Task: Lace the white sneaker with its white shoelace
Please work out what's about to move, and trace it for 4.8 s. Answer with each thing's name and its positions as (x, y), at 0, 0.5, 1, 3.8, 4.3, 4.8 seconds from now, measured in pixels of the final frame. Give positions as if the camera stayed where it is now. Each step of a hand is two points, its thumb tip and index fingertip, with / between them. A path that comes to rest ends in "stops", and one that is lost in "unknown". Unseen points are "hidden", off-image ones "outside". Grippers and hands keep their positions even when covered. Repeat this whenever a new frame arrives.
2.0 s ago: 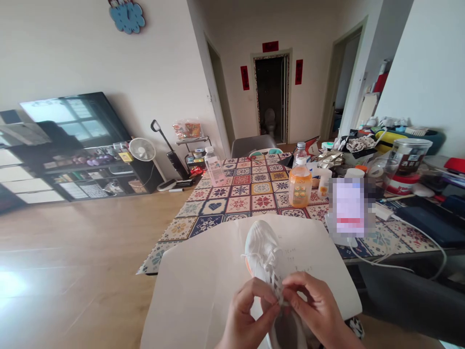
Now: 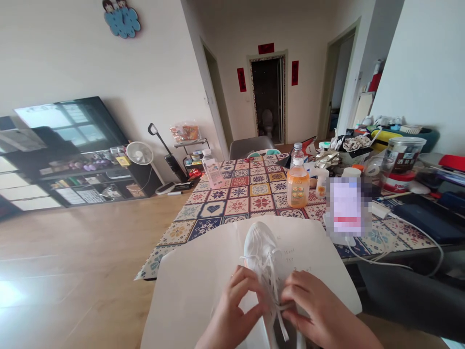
white shoelace: (277, 305) (278, 308) (275, 296) (282, 297) (276, 305) (279, 312)
left hand: (264, 300)/(264, 304) (265, 318)/(274, 315) (271, 317)/(269, 324) unknown
right hand: (287, 306)/(284, 309) (289, 338)/outside (288, 308)/(281, 319) (283, 317)/(281, 284) (279, 324)/(277, 329) (303, 326)/(298, 327)

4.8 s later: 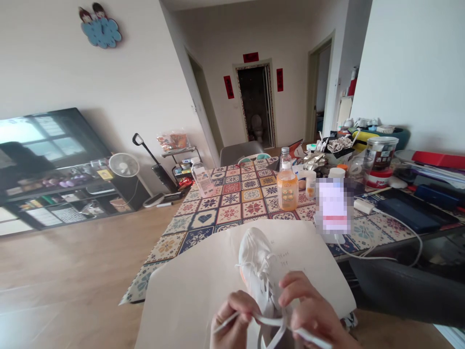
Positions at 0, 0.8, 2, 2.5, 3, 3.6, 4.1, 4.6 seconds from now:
white shoelace: (273, 321) (272, 309) (274, 307) (271, 305) (274, 310) (269, 303) (274, 310) (273, 316)
left hand: (239, 304)/(240, 312) (245, 321)/(245, 337) (274, 314)/(270, 311) (273, 315)/(271, 313) (271, 315)/(273, 315) (261, 282)/(260, 295) (281, 336)/(267, 321) (275, 321)/(269, 330)
right hand: (296, 332)/(293, 334) (295, 310)/(296, 313) (271, 316)/(276, 315) (274, 310)/(271, 310) (272, 319)/(276, 318) outside (278, 320)/(285, 328) (285, 324)/(285, 329)

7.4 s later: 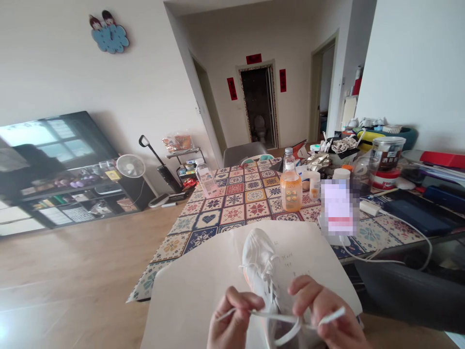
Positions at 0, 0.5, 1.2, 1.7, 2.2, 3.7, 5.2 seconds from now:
white shoelace: (279, 318) (276, 313) (276, 310) (276, 310) (277, 305) (273, 303) (279, 321)
left hand: (244, 308)/(244, 315) (243, 304)/(247, 321) (255, 326)/(259, 335) (276, 325)/(273, 305) (278, 317)/(274, 321) (268, 305)/(270, 310) (275, 327)/(275, 335)
right hand: (321, 336)/(313, 339) (304, 304)/(319, 312) (306, 324)/(303, 322) (272, 314)/(277, 317) (280, 301)/(282, 311) (277, 314)/(277, 328) (286, 320)/(283, 325)

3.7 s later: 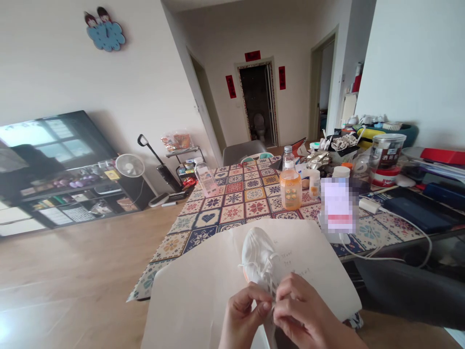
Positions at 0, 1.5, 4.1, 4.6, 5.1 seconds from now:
white shoelace: (273, 302) (279, 320) (278, 314) (276, 310) (275, 309)
left hand: (268, 304)/(270, 308) (275, 325)/(275, 333) (251, 308)/(250, 319) (247, 309)/(249, 322) (245, 322)/(239, 330)
right hand: (277, 313)/(277, 326) (286, 318)/(283, 323) (312, 317)/(303, 323) (303, 293)/(315, 309) (299, 308)/(300, 308)

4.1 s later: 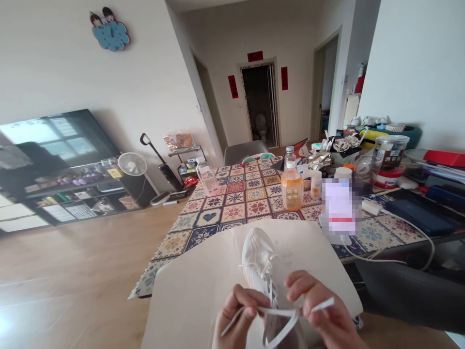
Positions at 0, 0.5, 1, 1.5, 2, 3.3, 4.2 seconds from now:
white shoelace: (279, 314) (277, 310) (276, 309) (276, 308) (275, 308) (278, 309) (271, 301)
left hand: (252, 307)/(251, 318) (248, 309)/(250, 322) (246, 321)/(239, 329) (271, 327)/(278, 335) (276, 318)/(276, 308) (275, 311)/(275, 309) (262, 284)/(258, 301)
right hand: (313, 317)/(304, 323) (304, 294)/(315, 310) (300, 308)/(301, 308) (284, 311)/(281, 320) (272, 315)/(276, 316) (281, 310)/(278, 309) outside

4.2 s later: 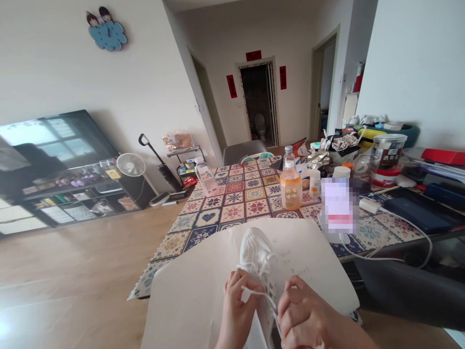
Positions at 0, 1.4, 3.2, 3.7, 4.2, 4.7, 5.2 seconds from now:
white shoelace: (270, 301) (277, 318) (280, 315) (274, 318) (279, 316) (276, 310) (275, 310)
left hand: (261, 283)/(257, 300) (268, 325)/(267, 330) unknown
right hand: outside (290, 316)/(276, 317) (286, 324)/(287, 334) (284, 319)/(279, 334) (302, 326)/(296, 326) (342, 289)/(342, 297) (294, 301)/(299, 311)

